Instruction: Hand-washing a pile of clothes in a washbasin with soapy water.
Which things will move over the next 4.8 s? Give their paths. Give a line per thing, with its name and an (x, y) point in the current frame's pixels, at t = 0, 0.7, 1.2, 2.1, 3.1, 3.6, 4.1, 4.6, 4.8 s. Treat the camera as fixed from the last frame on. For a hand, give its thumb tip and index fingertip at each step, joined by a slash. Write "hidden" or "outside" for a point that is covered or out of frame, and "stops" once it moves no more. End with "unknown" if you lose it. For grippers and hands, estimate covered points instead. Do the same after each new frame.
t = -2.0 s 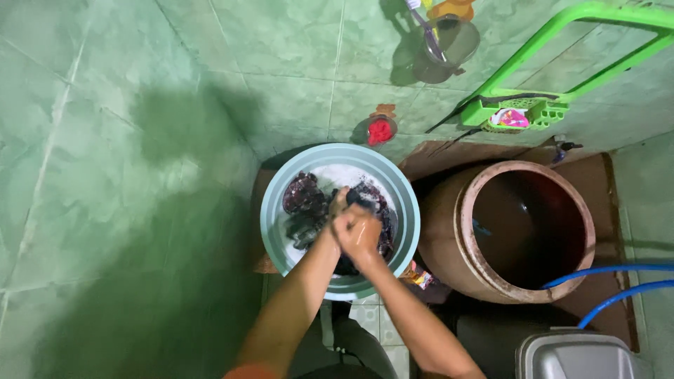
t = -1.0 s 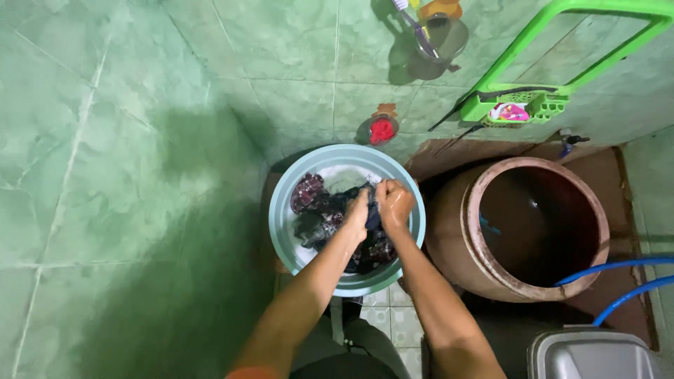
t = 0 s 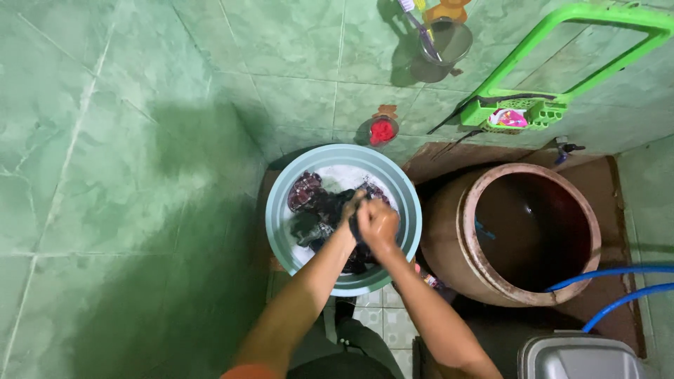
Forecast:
dark navy garment: (356, 219) (371, 211) (369, 211) (352, 212) (368, 208) (362, 210) (361, 211) (359, 211) (373, 216)
left hand: (363, 191)/(370, 197) (366, 188)/(368, 197) (358, 185)/(372, 193) (340, 183)/(356, 187) (358, 184)/(372, 191) (354, 185)/(362, 190) (358, 185)/(363, 189) (357, 200)/(361, 203) (370, 200)/(375, 206)
right hand: (363, 202)/(366, 211) (383, 181)/(384, 193) (374, 202)/(381, 196) (330, 241)/(340, 242) (383, 187)/(388, 179) (361, 216)/(369, 186) (367, 200)/(367, 198) (342, 218)/(345, 220) (376, 188)/(379, 190)

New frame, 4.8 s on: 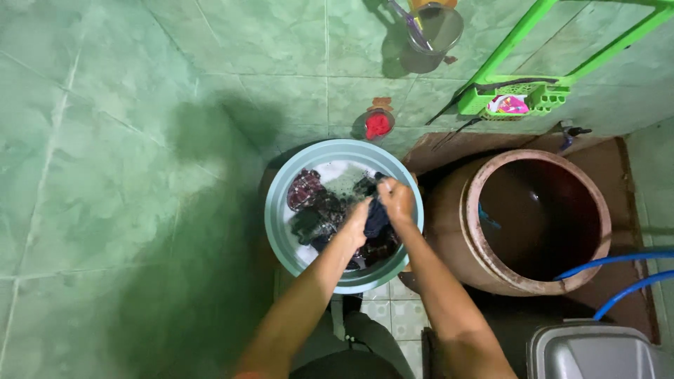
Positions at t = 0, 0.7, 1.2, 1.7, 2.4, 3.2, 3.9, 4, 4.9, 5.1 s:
dark navy garment: (376, 214) (356, 215) (346, 213) (356, 217) (369, 215) (370, 203) (366, 176) (371, 168) (354, 189) (351, 191)
left hand: (372, 198)/(378, 203) (339, 181)/(347, 191) (320, 180)/(331, 189) (354, 186)/(364, 192) (362, 191)/(367, 193) (360, 175)/(373, 185) (352, 187)/(353, 183) (343, 176)/(345, 176) (347, 198)/(333, 173) (355, 215)/(338, 178)
right hand: (378, 186)/(381, 188) (352, 202)/(358, 203) (338, 225)/(342, 228) (362, 199)/(361, 203) (378, 188)/(380, 201) (367, 193)/(375, 178) (377, 149)/(378, 121) (386, 145)/(389, 116) (355, 173)/(359, 160) (355, 180)/(359, 165)

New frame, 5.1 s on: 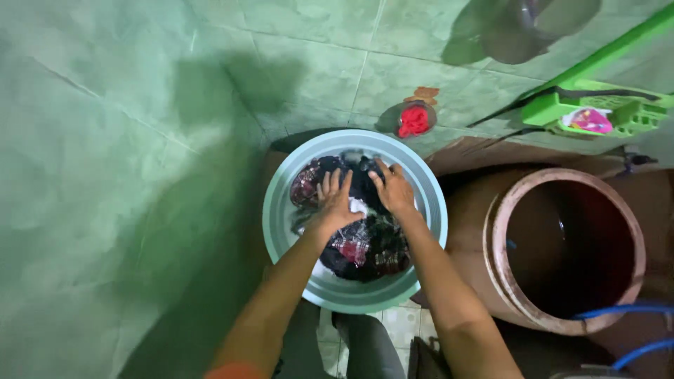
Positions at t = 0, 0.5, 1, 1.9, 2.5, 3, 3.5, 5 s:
dark navy garment: (362, 186) (352, 185) (350, 194) (380, 187) (393, 201) (374, 213) (386, 218) (373, 221)
left hand: (363, 214)/(349, 169) (357, 225)/(349, 178) (353, 224)/(343, 199) (356, 197)/(383, 203) (388, 188)/(389, 190) (364, 177)/(371, 186) (382, 188)/(386, 198) (371, 180)/(361, 189)
right hand: (370, 174)/(376, 157) (360, 190)/(363, 163) (368, 195)/(368, 177) (397, 181)/(399, 164) (406, 182)/(409, 189) (382, 224)/(386, 214) (402, 193)/(402, 193) (386, 218)/(387, 218)

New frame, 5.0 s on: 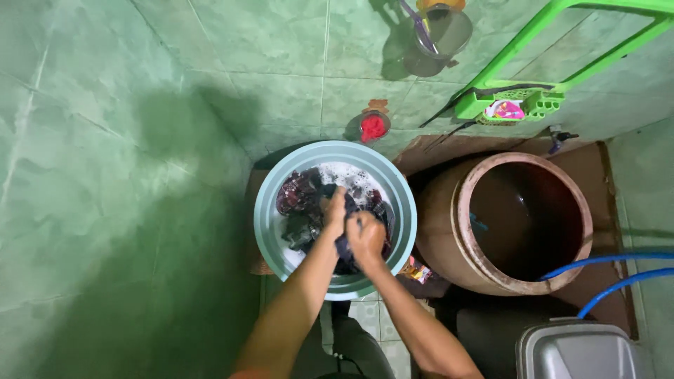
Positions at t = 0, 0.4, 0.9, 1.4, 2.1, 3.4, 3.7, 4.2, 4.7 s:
dark navy garment: (347, 221) (370, 217) (361, 222) (366, 226) (345, 220) (351, 225) (365, 219) (369, 217) (341, 223)
left hand: (341, 186)/(335, 195) (360, 202)/(362, 203) (358, 195)/(357, 200) (356, 186)/(356, 194) (337, 198)/(345, 207) (350, 195)/(356, 210) (358, 193)/(359, 199) (357, 187)/(371, 195) (333, 189)/(353, 198)
right hand: (352, 216)/(354, 216) (383, 187)/(382, 190) (371, 198)/(372, 200) (376, 215)/(370, 187) (324, 228)/(334, 228) (351, 218)/(353, 225) (373, 200)/(373, 203) (360, 216)/(372, 202) (328, 249)/(337, 240)

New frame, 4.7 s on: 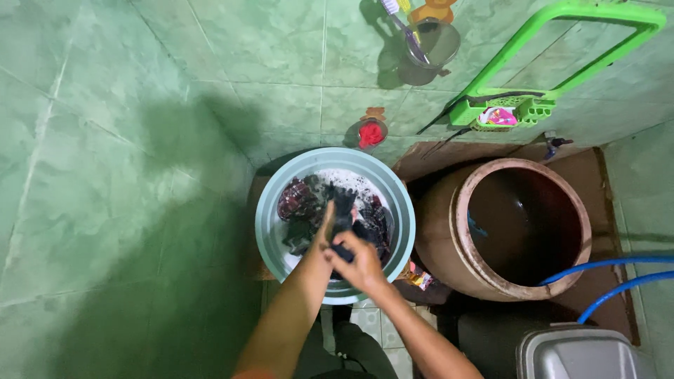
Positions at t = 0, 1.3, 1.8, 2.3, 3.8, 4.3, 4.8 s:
dark navy garment: (342, 226) (350, 229) (364, 225) (358, 219) (363, 221) (363, 205) (361, 205)
left hand: (335, 194)/(354, 203) (352, 197)/(362, 205) (356, 200)/(364, 204) (348, 190)/(340, 196) (354, 192)/(355, 201) (359, 156)/(357, 153) (340, 196)/(335, 189)
right hand: (329, 250)/(339, 240) (347, 224)/(348, 230) (376, 199)/(377, 208) (353, 227)/(365, 206) (372, 197)/(377, 187) (353, 203)/(365, 154) (361, 191)/(367, 171)

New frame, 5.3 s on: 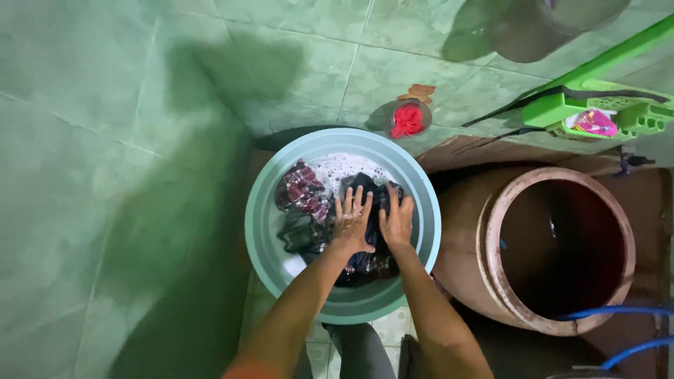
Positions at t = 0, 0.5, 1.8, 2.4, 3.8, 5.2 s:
dark navy garment: (373, 208) (370, 211) (378, 212) (416, 178) (424, 185) (374, 197)
left hand: (374, 251)/(369, 192) (369, 249)/(362, 188) (386, 236)/(374, 189) (396, 215)/(392, 196) (404, 181)/(443, 146) (363, 192)/(365, 185)
right hand: (383, 209)/(390, 184) (370, 218)/(376, 190) (390, 209)/(383, 193) (463, 195)/(455, 165) (400, 197)/(410, 158) (359, 211)/(366, 188)

